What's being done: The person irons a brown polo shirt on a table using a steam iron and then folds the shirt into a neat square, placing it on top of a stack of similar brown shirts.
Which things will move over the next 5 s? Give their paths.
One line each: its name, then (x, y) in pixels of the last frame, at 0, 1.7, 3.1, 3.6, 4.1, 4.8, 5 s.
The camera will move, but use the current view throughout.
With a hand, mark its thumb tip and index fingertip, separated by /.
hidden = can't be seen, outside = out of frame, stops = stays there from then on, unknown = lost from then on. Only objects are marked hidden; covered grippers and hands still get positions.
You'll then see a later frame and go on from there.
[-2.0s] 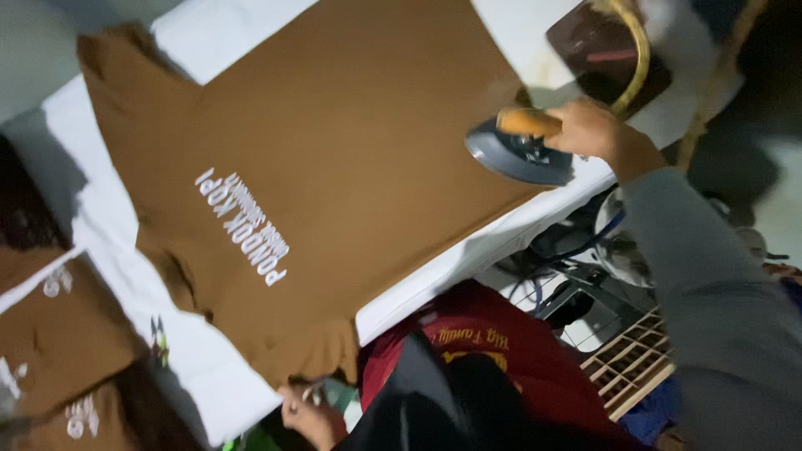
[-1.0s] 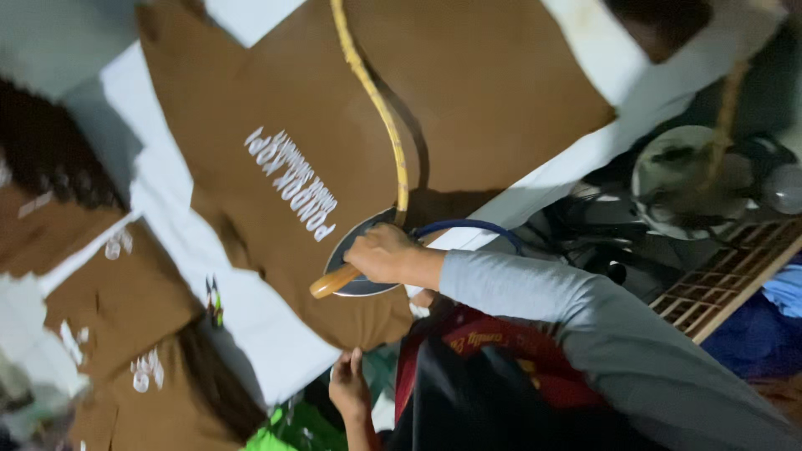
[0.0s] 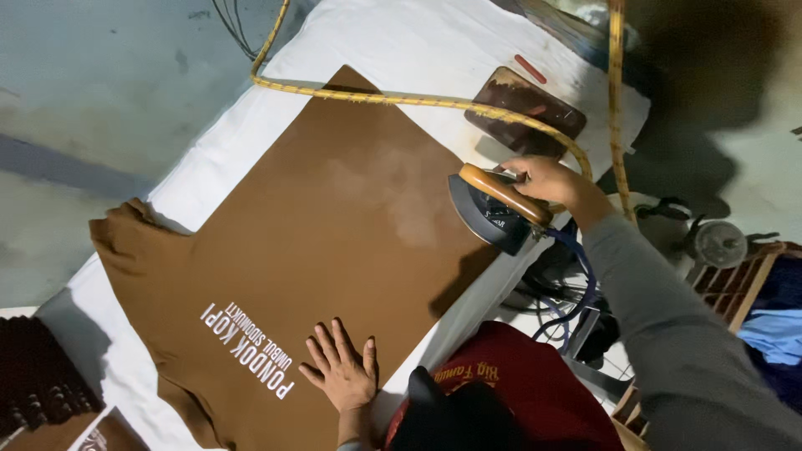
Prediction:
brown polo shirt: (320, 276) (320, 276) (320, 276) (320, 276) (320, 276) (348, 261) (339, 254)
steam iron with wooden handle: (497, 209) (498, 201) (513, 130) (532, 115) (533, 121) (488, 137) (488, 137)
small red stick: (530, 69) (533, 45) hidden hidden hidden hidden hidden
right hand: (517, 190)/(499, 171) (528, 69)/(538, 66) (524, 127)/(532, 87) (531, 106)/(549, 77) (543, 87)/(550, 86) (505, 197)/(507, 190) (513, 206)/(515, 197)

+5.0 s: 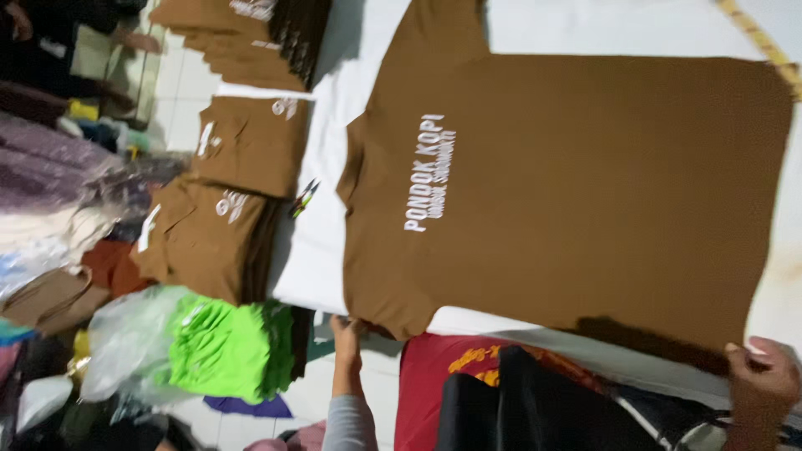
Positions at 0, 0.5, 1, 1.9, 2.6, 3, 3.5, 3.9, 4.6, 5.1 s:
brown polo shirt: (545, 188) (544, 189) (541, 172) (548, 169) (538, 158) (552, 168) (539, 170) (546, 172) stops
left hand: (363, 331)/(357, 329) (335, 288)/(357, 277) (365, 133)/(381, 135) (395, 220)/(388, 203) (364, 226)/(354, 225) (361, 215)/(355, 214) (356, 221)/(351, 210) (339, 211)/(347, 213) (455, 178)/(471, 156) (495, 192)/(482, 174)
right hand: (736, 347)/(751, 345) (753, 408)/(757, 355) outside/(758, 234) (703, 248)/(737, 221) (460, 104)/(465, 98) (443, 127)/(446, 96) (400, 206)/(394, 176) (401, 214)/(396, 179) (688, 225)/(689, 193) (750, 224)/(765, 213)

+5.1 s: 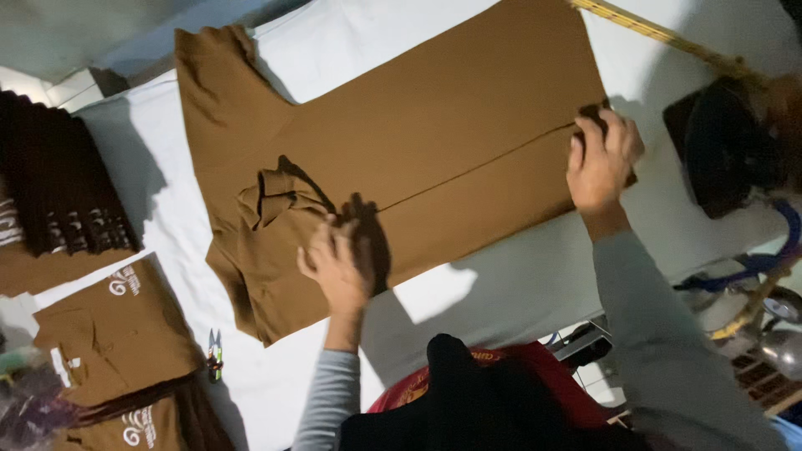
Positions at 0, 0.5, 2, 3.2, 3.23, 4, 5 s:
brown polo shirt: (407, 169) (407, 169) (397, 175) (404, 175) (403, 175) (356, 191) (343, 202)
left hand: (367, 244)/(345, 238) (312, 294)/(271, 280) (296, 225)/(250, 196) (250, 177)/(230, 157) (249, 175)/(227, 156) (207, 258)/(268, 245) (291, 290)/(263, 263)
right hand: (578, 142)/(582, 128) (516, 170)/(505, 157) (250, 188)/(262, 170) (299, 165)/(303, 150) (298, 164)/(302, 150) (286, 262)/(286, 264) (303, 281)/(286, 243)

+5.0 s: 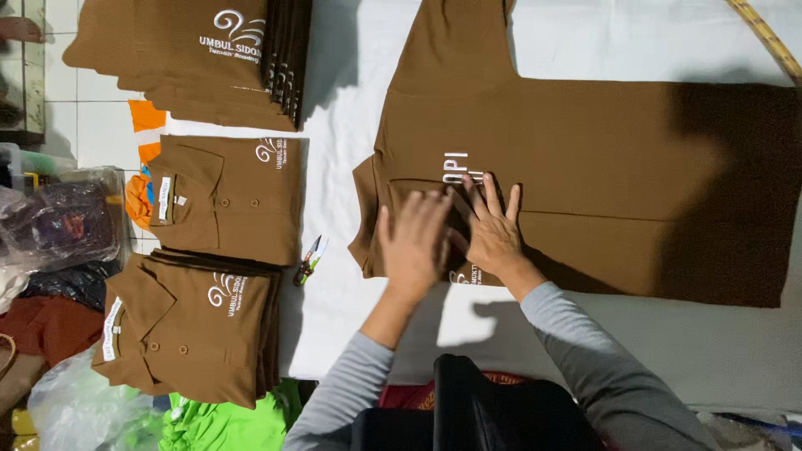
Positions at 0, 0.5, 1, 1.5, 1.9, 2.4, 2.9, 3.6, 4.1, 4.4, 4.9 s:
brown polo shirt: (564, 188) (567, 181) (554, 187) (568, 217) (562, 215) (556, 218) (577, 220) (559, 234) (587, 229) stops
left hand: (446, 241)/(448, 203) (393, 149)/(368, 147) (390, 158)/(386, 138) (378, 162)/(383, 159) (379, 162)/(385, 157) (381, 160)/(391, 162) (441, 174)/(430, 148) (493, 259)/(514, 220) (519, 260)/(528, 224) (569, 218)/(576, 197) (485, 183)/(474, 154)
right hand: (447, 237)/(450, 195) (574, 142)/(567, 149) (717, 106)/(695, 88) (724, 240)/(700, 209) (511, 121)/(536, 102) (479, 217)/(465, 197) (441, 204)/(448, 170) (745, 224)/(774, 213) outside (745, 205)/(774, 188) (755, 203)/(799, 182)

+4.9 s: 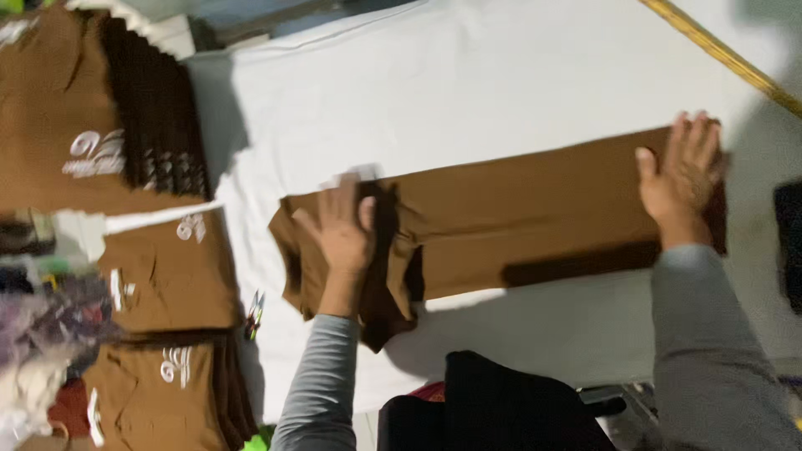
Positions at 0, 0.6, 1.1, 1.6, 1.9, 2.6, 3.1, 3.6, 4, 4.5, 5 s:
brown polo shirt: (495, 225) (480, 225) (476, 222) (477, 223) (492, 218) (499, 209) (486, 219) (481, 223) stops
left hand: (370, 206)/(352, 182) (394, 363)/(368, 331) (344, 352)/(343, 348) (350, 339)/(348, 324) (394, 292)/(382, 257) (406, 298)/(382, 257) (349, 301)/(358, 284) (320, 249)/(336, 260) (329, 245)/(340, 261) (352, 272)/(348, 245) (372, 263)/(327, 224)
right hand: (646, 154)/(687, 120) (491, 285)/(486, 269) (413, 331)/(399, 322) (407, 337)/(399, 327) (406, 344)/(400, 332) (437, 328)/(425, 316) (410, 343)/(408, 340) (393, 255)/(400, 218) (356, 276)/(342, 242) (380, 276)/(367, 234) (381, 263)/(376, 222)

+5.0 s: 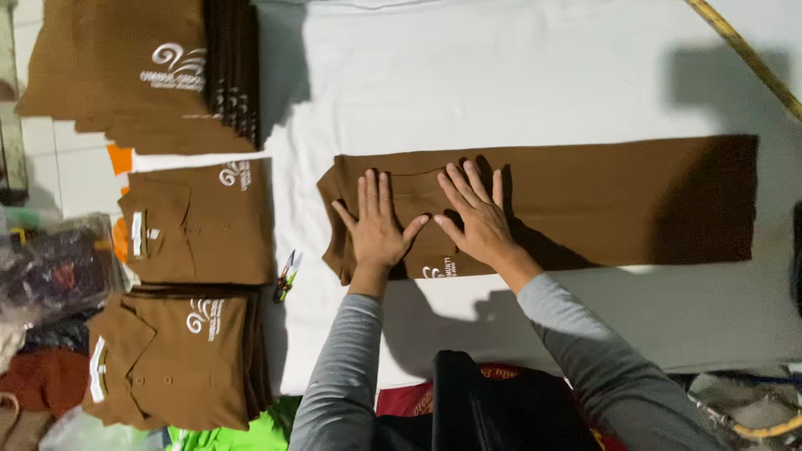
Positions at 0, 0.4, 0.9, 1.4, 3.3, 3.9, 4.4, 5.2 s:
brown polo shirt: (533, 210) (548, 201) (526, 211) stops
steam iron with wooden handle: hidden hidden hidden hidden (726, 249) (391, 200) (440, 245) (695, 240)
left hand: (428, 223)/(386, 178) (432, 221)/(387, 173) (431, 223)/(385, 174) (431, 224)/(386, 174) (367, 263)/(351, 264) (362, 253)/(356, 261) (363, 252)/(357, 256) (425, 292)/(390, 272)
right hand: (437, 223)/(439, 181) (453, 166)/(450, 162) (408, 149)/(406, 152) (575, 192)/(574, 193) (719, 256)/(728, 194) (402, 193)/(408, 183) (458, 256)/(459, 244) (701, 255)/(708, 243)

